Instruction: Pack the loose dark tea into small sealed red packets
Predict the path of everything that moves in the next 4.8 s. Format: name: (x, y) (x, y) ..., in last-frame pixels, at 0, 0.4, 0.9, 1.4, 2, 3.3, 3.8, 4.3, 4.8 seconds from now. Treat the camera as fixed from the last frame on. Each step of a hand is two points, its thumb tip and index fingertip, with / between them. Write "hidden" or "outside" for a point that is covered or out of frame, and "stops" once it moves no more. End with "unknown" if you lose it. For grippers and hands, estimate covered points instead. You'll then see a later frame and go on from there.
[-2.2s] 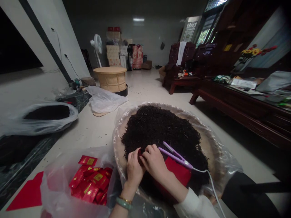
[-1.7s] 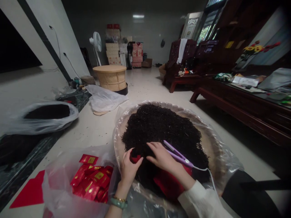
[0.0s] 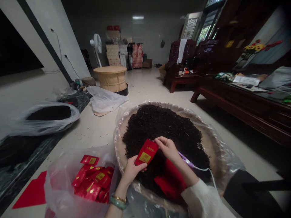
red tea packet with gold label: (146, 153) (147, 156) (147, 158) (144, 157) (147, 164) (147, 170) (151, 179) (146, 166) (147, 164)
left hand: (148, 164)/(145, 159) (148, 170)/(145, 157) (152, 168)/(149, 164) (149, 168)/(146, 160) (152, 169)/(150, 161) (153, 164)/(150, 159) (159, 183)/(157, 177) (154, 175)/(151, 167) (149, 169)/(147, 156)
right hand: (155, 138)/(153, 142) (145, 146)/(147, 145) (150, 137)/(151, 147) (144, 147)/(146, 149) (140, 152)/(145, 146) (148, 155)/(151, 159) (140, 158)/(150, 161) (149, 159)/(148, 153) (149, 165)/(151, 169)

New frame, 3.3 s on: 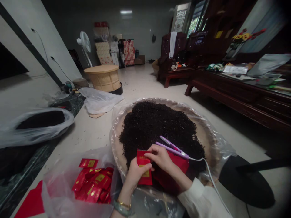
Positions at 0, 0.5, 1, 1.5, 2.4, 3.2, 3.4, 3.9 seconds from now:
red tea packet with gold label: (145, 167) (149, 175) (143, 164) (144, 162) (138, 161) (134, 159) (131, 157) (130, 155)
left hand: (150, 161)/(147, 156) (157, 178)/(155, 173) (151, 171)/(148, 164) (147, 166)/(144, 154) (139, 161)/(136, 149) (136, 159)/(132, 149) (134, 157)/(129, 148) (132, 156)/(127, 147)
right hand: (144, 153)/(147, 157) (137, 157)/(147, 158) (145, 156)/(144, 151) (145, 162)/(148, 166) (154, 168)/(150, 157) (151, 155)/(147, 154) (141, 140)/(140, 129) (129, 144)/(127, 136)

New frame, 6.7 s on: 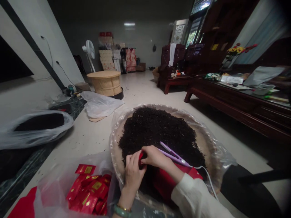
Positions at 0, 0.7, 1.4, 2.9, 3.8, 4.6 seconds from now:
red tea packet with gold label: (142, 160) (136, 159) (137, 161) (148, 182) (150, 179) (141, 171)
left hand: (140, 162)/(141, 150) (138, 159)/(134, 150) (141, 169)/(141, 160) (152, 172)/(153, 170) (154, 192)/(152, 179) (147, 176)/(144, 166)
right hand: (142, 162)/(140, 156) (145, 146)/(141, 143) (138, 158)/(136, 161) (136, 160)/(145, 163) (157, 177)/(149, 177) (145, 157)/(142, 148)

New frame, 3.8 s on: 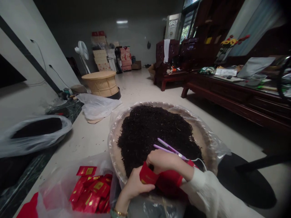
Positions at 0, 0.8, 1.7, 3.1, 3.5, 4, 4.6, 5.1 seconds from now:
red tea packet with gold label: (148, 174) (140, 167) (148, 176) (149, 178) (150, 179) (150, 181) stops
purple heat-sealing iron: (172, 150) (172, 150) (172, 150) (157, 160) (158, 158) (158, 161) stops
left hand: (153, 186)/(151, 174) (145, 172)/(143, 163) (155, 176)/(152, 166) (155, 168)/(155, 165) (145, 158)/(150, 157) (156, 170)/(155, 167) (146, 158)/(150, 159) (147, 158)/(150, 159)
right hand: (154, 172)/(148, 172) (142, 153)/(139, 146) (136, 162)/(146, 160) (152, 161)/(150, 160) (153, 160)/(152, 160) (153, 162)/(150, 160) (148, 162)/(150, 161) (149, 162)/(150, 162)

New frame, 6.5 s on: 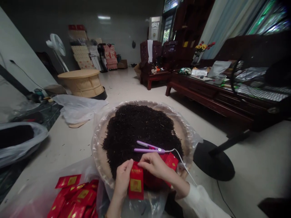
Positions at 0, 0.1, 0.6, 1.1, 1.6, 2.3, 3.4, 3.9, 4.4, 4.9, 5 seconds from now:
red tea packet with gold label: (136, 181) (136, 175) outside stops
red tea packet with gold label: hidden hidden hidden (153, 168) (135, 177) (128, 171) (127, 166) (116, 164) (111, 161) (111, 158) (111, 158)
left hand: (131, 159)/(134, 167) (124, 157)/(134, 160) (146, 165)/(144, 165) (148, 169)/(149, 160) (130, 169)/(133, 168) (126, 167)/(131, 167) (125, 171)/(127, 158) (116, 167)/(112, 156) (112, 163)/(107, 157) stops
right hand: (137, 162)/(141, 167) (139, 156)/(144, 162) (152, 175)/(154, 168) (155, 161)/(146, 157) (139, 164)/(131, 160) (133, 170)/(130, 176) (128, 157)/(120, 166) (141, 156)/(138, 151) (117, 167)/(117, 151) (121, 183)/(114, 168) (122, 183)/(114, 169)

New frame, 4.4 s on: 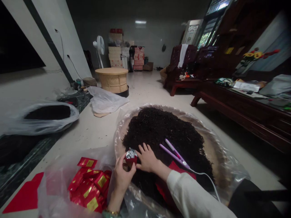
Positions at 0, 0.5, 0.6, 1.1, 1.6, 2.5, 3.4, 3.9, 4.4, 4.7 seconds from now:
red tea packet with gold label: (131, 158) (130, 155) (130, 155) (130, 155) (140, 156) (143, 158) (143, 157) (145, 160) (144, 164) (147, 164)
left hand: (131, 161)/(127, 153) (132, 159)/(127, 151) (132, 159)/(127, 151) (131, 158)/(126, 150) (139, 160)/(137, 149) (144, 160)/(140, 149) (143, 161)/(139, 150) (150, 170)/(144, 155) (149, 169)/(144, 162) (150, 174)/(146, 164)
right hand: (133, 166)/(135, 150) (135, 184)/(130, 166) (136, 184)/(130, 167) (141, 164)/(140, 159) (165, 138)/(159, 139) (152, 140)/(141, 138) (143, 160)/(140, 151) (150, 151)/(147, 149) (144, 165)/(150, 172) (147, 158)/(154, 166)

